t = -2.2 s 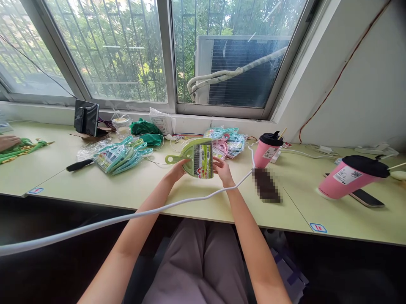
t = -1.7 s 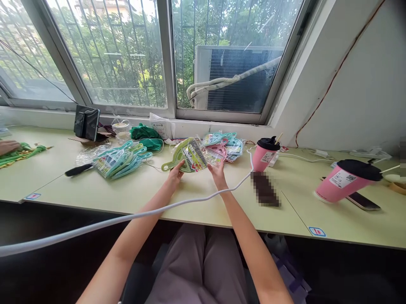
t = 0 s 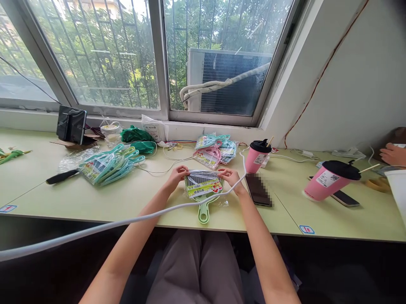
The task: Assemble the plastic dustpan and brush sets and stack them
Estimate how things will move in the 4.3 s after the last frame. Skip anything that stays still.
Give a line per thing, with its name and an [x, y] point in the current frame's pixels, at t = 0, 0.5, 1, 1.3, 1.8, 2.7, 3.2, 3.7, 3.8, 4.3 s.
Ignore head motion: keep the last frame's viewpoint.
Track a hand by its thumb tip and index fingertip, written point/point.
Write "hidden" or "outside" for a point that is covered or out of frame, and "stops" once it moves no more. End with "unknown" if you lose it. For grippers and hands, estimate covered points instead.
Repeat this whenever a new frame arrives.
green packaged dustpan and brush set: [204, 187] [199, 190] [203, 197] [208, 199] [194, 154] [209, 163] [206, 162] [204, 159] [203, 157] [199, 161]
left hand: [191, 173]/[187, 172] [191, 174]/[187, 174] [192, 177]/[187, 180] [201, 187]/[202, 180] [191, 159]/[185, 155] [202, 167]/[203, 167] [202, 175]/[201, 163] [196, 162]/[194, 163] [194, 161]/[193, 162] [196, 170]/[189, 159]
right hand: [218, 175]/[221, 176] [215, 184]/[215, 178] [220, 186]/[217, 171] [215, 176]/[219, 159] [223, 157]/[235, 149] [215, 151]/[213, 159] [212, 150]/[209, 154] [212, 172]/[215, 158] [211, 169]/[214, 158] [203, 171]/[210, 158]

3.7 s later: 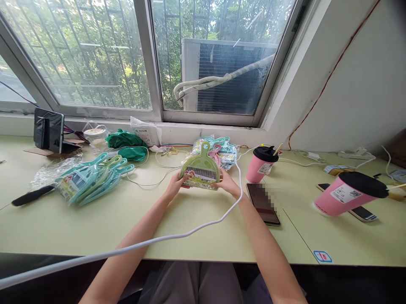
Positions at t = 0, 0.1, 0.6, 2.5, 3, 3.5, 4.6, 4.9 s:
green packaged dustpan and brush set: [201, 169] [200, 167] [193, 172] hidden hidden hidden [102, 185] [114, 191]
left hand: [191, 174]/[190, 174] [190, 173]/[188, 173] [191, 183]/[184, 169] unknown
right hand: [210, 184]/[214, 166] [209, 182]/[212, 167] [200, 183]/[208, 167] [208, 176]/[204, 176] [207, 177]/[204, 177] [212, 177]/[209, 175] stops

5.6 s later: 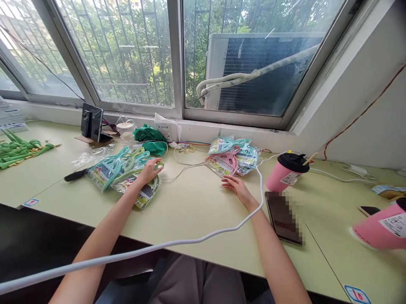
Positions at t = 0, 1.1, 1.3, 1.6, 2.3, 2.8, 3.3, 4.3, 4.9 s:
teal dustpan: [223, 146] [226, 148] [216, 172] [209, 191] [204, 189] [204, 188] [207, 183] stops
small teal hand brush: hidden [227, 148] [217, 172] [210, 190] [205, 188] [204, 188] [207, 183] stops
colorful printed label card: hidden [218, 150] [212, 176] [209, 197] [201, 194] [202, 195] [207, 190] [213, 189] [211, 189]
clear plastic bag: hidden [225, 148] [216, 174] [210, 194] [203, 193] [203, 193] [206, 189] stops
left hand: [163, 167]/[163, 160] [214, 157]/[216, 157] [232, 191]/[229, 186] [210, 179]/[210, 168] [208, 180]/[208, 170] [208, 181]/[207, 169] [203, 175]/[204, 167] [204, 200]/[209, 194] [202, 201]/[219, 196]
right hand: [227, 179]/[224, 177] [229, 170]/[225, 171] [230, 172]/[228, 167] [224, 181]/[225, 169] [208, 197]/[209, 195] [211, 199]/[208, 204] [214, 217]/[209, 212] [219, 197]/[219, 201] [216, 203]/[219, 210]

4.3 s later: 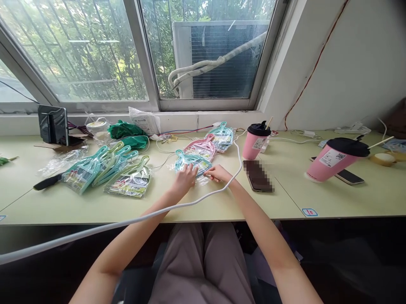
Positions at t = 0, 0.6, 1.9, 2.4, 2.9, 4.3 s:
teal dustpan: [192, 164] [191, 163] [193, 163] [188, 165] [188, 170] [205, 150]
small teal hand brush: [192, 162] [191, 162] [192, 162] [187, 165] [187, 170] [203, 148]
colorful printed label card: [198, 167] [196, 168] [202, 166] [195, 165] [197, 172] [210, 157]
clear plastic bag: [193, 166] [193, 165] [194, 165] [191, 167] [191, 173] [153, 158]
left hand: [191, 179]/[195, 173] [189, 180]/[204, 173] [194, 170]/[198, 169] [202, 174]/[203, 176] [180, 160]/[177, 165] [184, 151]/[187, 148]
right hand: [204, 174]/[205, 177] [202, 179]/[205, 184] [206, 164]/[207, 169] unknown

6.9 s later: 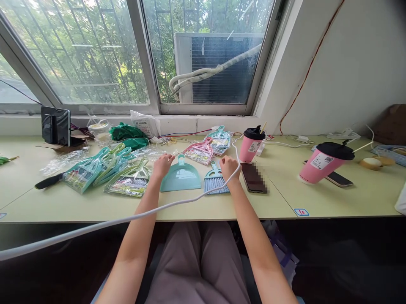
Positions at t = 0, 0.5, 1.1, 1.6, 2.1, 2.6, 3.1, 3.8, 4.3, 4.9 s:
teal dustpan: [181, 177] [181, 177] [186, 175] [199, 173] [202, 176] [193, 165] [185, 160] [184, 158] [186, 156] [189, 156]
small teal hand brush: [216, 179] [216, 182] [200, 171] [200, 171] [203, 173] [193, 163] [184, 158] [183, 157] [186, 155] [187, 154]
colorful printed label card: [218, 169] [218, 169] [218, 169] [218, 169] [218, 169] [218, 169] [214, 171] [202, 166] [199, 159] [186, 161]
left hand: [175, 156]/[175, 161] [179, 164]/[176, 166] [191, 156]/[194, 161] [198, 163]/[198, 159] [199, 163]/[200, 166] [185, 156]/[186, 156] [172, 155]/[172, 154] [170, 155]/[174, 158] [173, 156]/[174, 154] [176, 156]/[177, 155]
right hand: [223, 160]/[222, 162] [221, 169]/[220, 171] [207, 158]/[207, 159] [209, 160]/[211, 153] [207, 162]/[208, 161] [218, 157]/[215, 158] [218, 168]/[216, 166] [204, 166]/[206, 164] [207, 160]/[207, 162] [196, 161]/[207, 158]

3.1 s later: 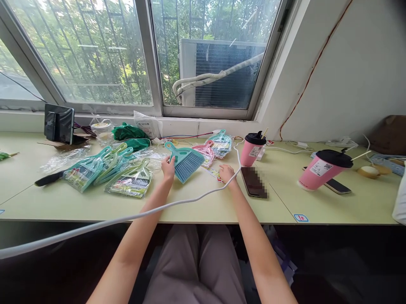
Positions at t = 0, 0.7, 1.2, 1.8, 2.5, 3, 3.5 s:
teal dustpan: [187, 162] [185, 160] [188, 159] [191, 159] [196, 159] [201, 158] [208, 155]
small teal hand brush: [185, 160] [185, 159] [188, 157] [189, 156] [194, 157] [199, 156] [206, 153]
colorful printed label card: [217, 174] [210, 167] [208, 162] [197, 163] [202, 165] [206, 163] [213, 161]
clear plastic bag: [154, 158] [154, 158] [154, 158] [154, 158] [154, 158] [154, 158] [161, 147]
left hand: [174, 157]/[173, 156] [172, 157]/[176, 160] [176, 158]/[176, 156] [178, 158]/[179, 157] [197, 166]/[185, 156] [189, 158]/[184, 153] [162, 147]/[165, 146]
right hand: [219, 171]/[217, 169] [206, 169]/[208, 167] [209, 163]/[208, 165] [197, 163]/[208, 161] [201, 162]/[202, 159] [205, 161]/[206, 160] [212, 160]/[211, 158]

